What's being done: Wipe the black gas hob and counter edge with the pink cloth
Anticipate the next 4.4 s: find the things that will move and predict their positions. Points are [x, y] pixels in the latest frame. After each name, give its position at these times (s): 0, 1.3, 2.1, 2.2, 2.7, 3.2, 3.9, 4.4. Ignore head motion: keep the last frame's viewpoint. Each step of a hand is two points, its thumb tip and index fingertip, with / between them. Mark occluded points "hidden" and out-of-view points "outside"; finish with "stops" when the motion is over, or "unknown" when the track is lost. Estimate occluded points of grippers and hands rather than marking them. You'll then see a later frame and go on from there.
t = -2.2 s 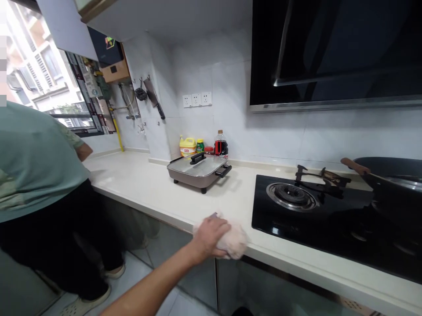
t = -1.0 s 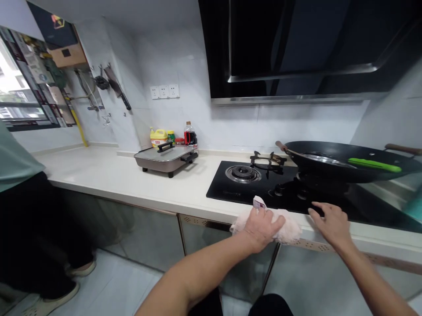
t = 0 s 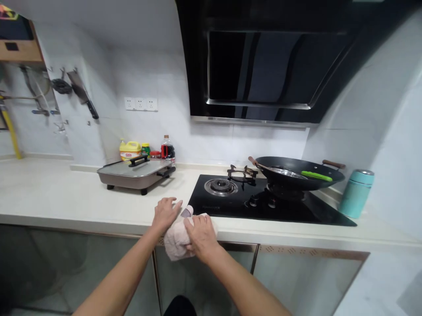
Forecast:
pink cloth: [182, 237] [276, 240] [286, 211] [285, 209] [320, 209] [297, 211] [230, 208] [191, 205]
left hand: [179, 201]/[176, 200] [183, 206]/[180, 206] [181, 208]/[180, 208] [181, 208]/[179, 208] stops
right hand: [187, 248]/[185, 220] [290, 248]/[281, 224] [285, 210]/[289, 205] [276, 211]/[281, 206] [320, 211]/[320, 205] [300, 216]/[298, 212] [231, 212]/[230, 207] [192, 211]/[190, 205]

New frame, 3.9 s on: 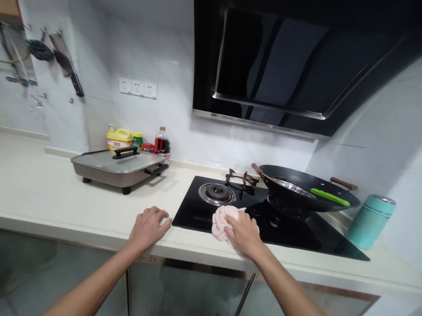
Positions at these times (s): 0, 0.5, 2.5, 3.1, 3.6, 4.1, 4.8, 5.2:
pink cloth: [226, 223] [181, 216] [253, 196] [264, 206] [274, 210] [253, 218] [209, 233] [261, 239]
right hand: [227, 229]/[227, 221] [181, 223]/[180, 215] [251, 200]/[254, 197] [267, 210]/[267, 210] [276, 214]/[275, 214] unknown

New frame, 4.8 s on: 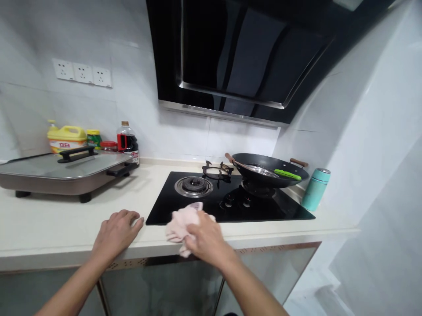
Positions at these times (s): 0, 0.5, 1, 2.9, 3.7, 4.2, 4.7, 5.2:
pink cloth: [185, 226] [235, 222] [320, 220] [215, 254] [258, 230] [241, 229] [168, 240] [181, 249]
left hand: [140, 218]/[138, 221] [140, 218]/[137, 221] [140, 217]/[137, 221] [141, 218]/[140, 221] [141, 219]/[140, 221] [141, 220]/[141, 222] [143, 218]/[145, 215] [187, 259]/[186, 226]
right hand: [187, 238]/[188, 234] [241, 228]/[238, 225] [318, 223]/[319, 223] [221, 236]/[217, 245] [252, 250]/[251, 233] [245, 244]/[244, 221] [166, 264]/[169, 231] [228, 234]/[226, 217]

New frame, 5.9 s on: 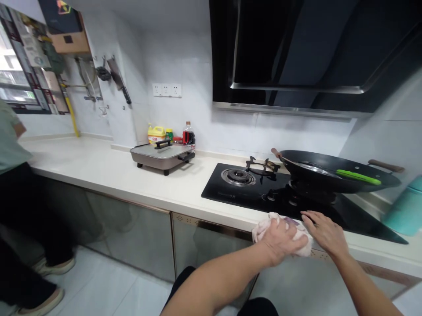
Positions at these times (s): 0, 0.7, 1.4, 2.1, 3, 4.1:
pink cloth: [282, 233] [179, 211] [248, 224] [249, 226] [189, 213] [231, 221]
left hand: [293, 244]/[303, 237] [178, 216]/[183, 203] [256, 229]/[262, 222] [254, 233]/[264, 228] [190, 216]/[198, 204] [222, 197]/[224, 193]
right hand: [304, 217]/[300, 214] [304, 219]/[300, 214] [303, 216]/[299, 212] [307, 219]/[301, 213] [307, 217]/[303, 213] [248, 218]/[242, 215]

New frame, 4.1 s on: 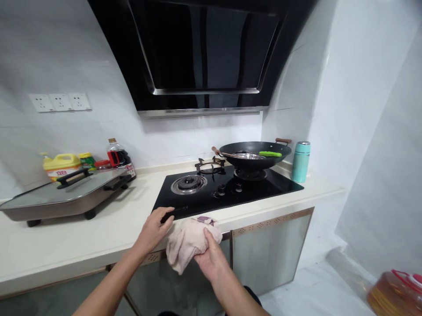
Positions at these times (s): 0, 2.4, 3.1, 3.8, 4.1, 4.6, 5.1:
pink cloth: [190, 241] [289, 201] [185, 226] [269, 201] [273, 200] [256, 193] [240, 187]
left hand: [172, 220]/[176, 213] [174, 222]/[174, 218] [166, 214]/[166, 212] [172, 217]/[170, 219] stops
right hand: [205, 228]/[200, 227] [277, 191]/[283, 185] [174, 225]/[173, 213] [264, 190]/[269, 186] [265, 189]/[269, 185] unknown

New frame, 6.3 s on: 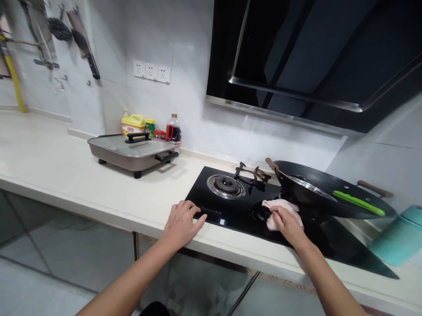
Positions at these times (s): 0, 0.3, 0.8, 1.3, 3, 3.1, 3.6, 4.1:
pink cloth: [282, 213] [277, 219] [285, 240] [248, 232] hidden [354, 267] [205, 230] [213, 231]
left hand: [203, 214]/[200, 214] [203, 214]/[200, 213] [203, 215]/[201, 213] [204, 215]/[201, 213] [201, 213]/[200, 211] [202, 213]/[200, 211] [198, 206]/[198, 205] [216, 254]/[223, 215]
right hand: [273, 214]/[269, 214] [274, 221]/[269, 222] [285, 233]/[290, 223] [243, 223]/[241, 214] unknown

